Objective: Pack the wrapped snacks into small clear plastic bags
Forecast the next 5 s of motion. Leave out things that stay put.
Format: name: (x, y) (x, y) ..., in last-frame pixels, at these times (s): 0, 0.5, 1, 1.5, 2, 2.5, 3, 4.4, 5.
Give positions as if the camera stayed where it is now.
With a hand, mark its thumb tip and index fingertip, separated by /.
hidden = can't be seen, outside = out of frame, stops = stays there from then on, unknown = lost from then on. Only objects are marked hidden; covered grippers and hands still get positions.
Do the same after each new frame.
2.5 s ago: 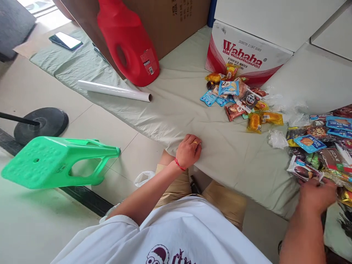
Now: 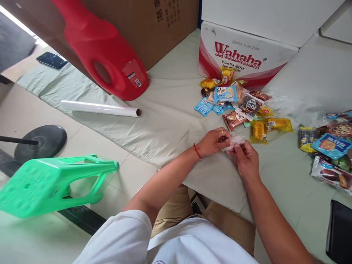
clear plastic film sheet: (233, 144) (228, 141) (226, 137) (228, 128) (231, 138) (232, 133) (235, 143) (233, 126) (237, 131)
crumpled clear plastic film: hidden hidden hidden (337, 90) (309, 108) stops
left hand: (237, 145)/(230, 141) (234, 132)/(224, 136) (228, 123)/(220, 131) (226, 126)/(220, 128) (233, 142)/(224, 138) (229, 125)/(225, 129) (235, 130)/(221, 140) (215, 115)/(213, 120) (236, 136)/(231, 138)
right hand: (233, 143)/(232, 143) (228, 148)/(231, 144) (234, 146)/(235, 144) (309, 115)/(318, 107) (238, 142)/(239, 143) (244, 143)/(246, 142) (247, 141)/(248, 141) (247, 142)/(251, 142) (236, 143)/(243, 137)

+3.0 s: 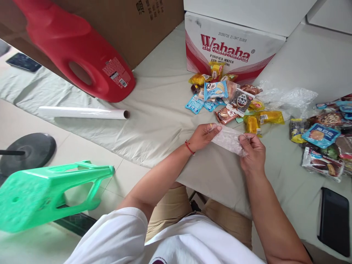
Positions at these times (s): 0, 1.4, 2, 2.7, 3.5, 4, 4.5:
clear plastic film sheet: (229, 139) (227, 122) (230, 127) (231, 136) (226, 146) (226, 144) (222, 144)
left hand: (226, 128)/(214, 137) (206, 113)/(205, 117) (228, 134)/(224, 135) (205, 109)/(202, 117) (207, 127)/(213, 125) (212, 120)/(213, 125) (211, 120)/(206, 124)
right hand: (240, 137)/(241, 137) (240, 138)/(244, 138) (229, 140)/(237, 133) (263, 159)/(265, 159) (223, 117)/(225, 116) (218, 121)/(219, 121) (211, 126)/(210, 120)

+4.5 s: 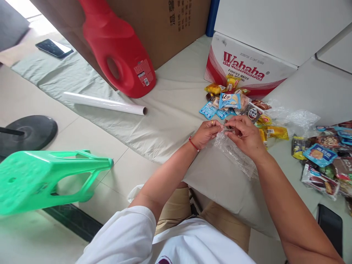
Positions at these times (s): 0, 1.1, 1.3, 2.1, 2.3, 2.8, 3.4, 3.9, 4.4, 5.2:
clear plastic film sheet: (234, 150) (224, 161) (215, 166) (222, 175) (222, 176) (227, 173) (226, 167) (224, 170) (224, 179) (223, 175)
left hand: (227, 127)/(220, 130) (208, 131)/(206, 129) (200, 139)/(199, 135) (199, 144)/(195, 149) (200, 150)/(199, 137) (211, 137)/(204, 146) (206, 156)/(207, 148) (204, 162)/(205, 147) (200, 177)/(202, 161) (205, 171)/(207, 160)
right hand: (226, 132)/(224, 127) (251, 173)/(244, 173) (236, 163)/(235, 161) (256, 182)/(253, 176) (248, 178)/(255, 163) (260, 156)/(256, 159) (250, 173)/(259, 163) (248, 190)/(251, 176) (255, 215)/(248, 211) (222, 130)/(220, 128)

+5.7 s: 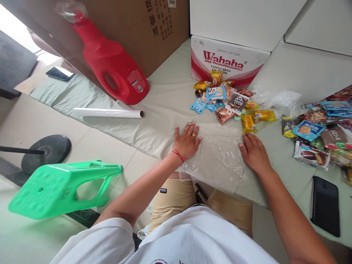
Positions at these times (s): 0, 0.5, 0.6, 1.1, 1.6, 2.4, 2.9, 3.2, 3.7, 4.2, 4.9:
clear plastic film sheet: (217, 153) (218, 153) (219, 153) (213, 156) (212, 158) (215, 153) (214, 149) (213, 149) (208, 147) (212, 148) (212, 149)
yellow wrapped snack cake: (249, 123) (248, 120) (253, 123) (207, 146) (210, 148) (210, 148) (210, 148) (210, 149) (210, 149) (210, 147) (203, 145)
left hand: (201, 138)/(201, 126) (202, 138)/(200, 126) (202, 138)/(200, 126) (199, 135)/(200, 126) (196, 134)/(196, 123) (186, 153)/(191, 154) (189, 132)/(190, 136) (187, 130)/(189, 133) (179, 144)/(178, 137) (199, 138)/(196, 132) (189, 143)/(191, 139)
right hand: (240, 144)/(241, 136) (245, 124)/(252, 118) (250, 124)/(255, 118) (211, 154)/(208, 140) (226, 176)/(223, 162) (238, 154)/(237, 154) (237, 138)/(234, 136) (213, 139)/(206, 131) (203, 132)/(201, 134) (202, 126)/(201, 128) (201, 155)/(195, 153)

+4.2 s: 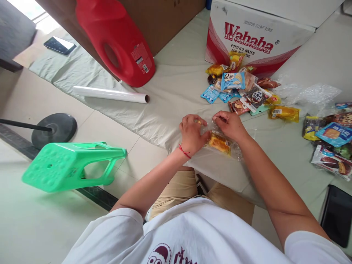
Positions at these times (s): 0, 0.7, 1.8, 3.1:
clear plastic film sheet: (221, 144) (222, 145) (231, 144) (226, 152)
yellow wrapped snack cake: (219, 143) (212, 139) (224, 142) (225, 151)
left hand: (208, 132)/(205, 124) (196, 135)/(198, 132) (220, 140)/(213, 126) (226, 151)/(217, 144)
right hand: (214, 118)/(212, 121) (209, 150)/(202, 147) (245, 138)/(255, 129) (235, 157)/(236, 151)

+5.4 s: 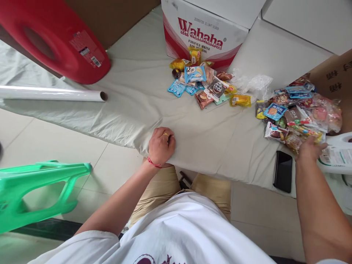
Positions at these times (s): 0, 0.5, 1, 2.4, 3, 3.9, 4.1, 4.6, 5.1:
crumpled clear plastic film: (260, 84) (260, 84) (260, 84) (244, 97) (210, 114) (207, 111) (213, 111) (216, 116) (217, 115)
left hand: (173, 137)/(175, 137) (174, 136)/(177, 137) (170, 135)/(173, 135) (204, 106)/(201, 112) (205, 110)/(199, 113) (206, 113)/(203, 109) (203, 107)/(198, 112) (202, 110)/(194, 115) unknown

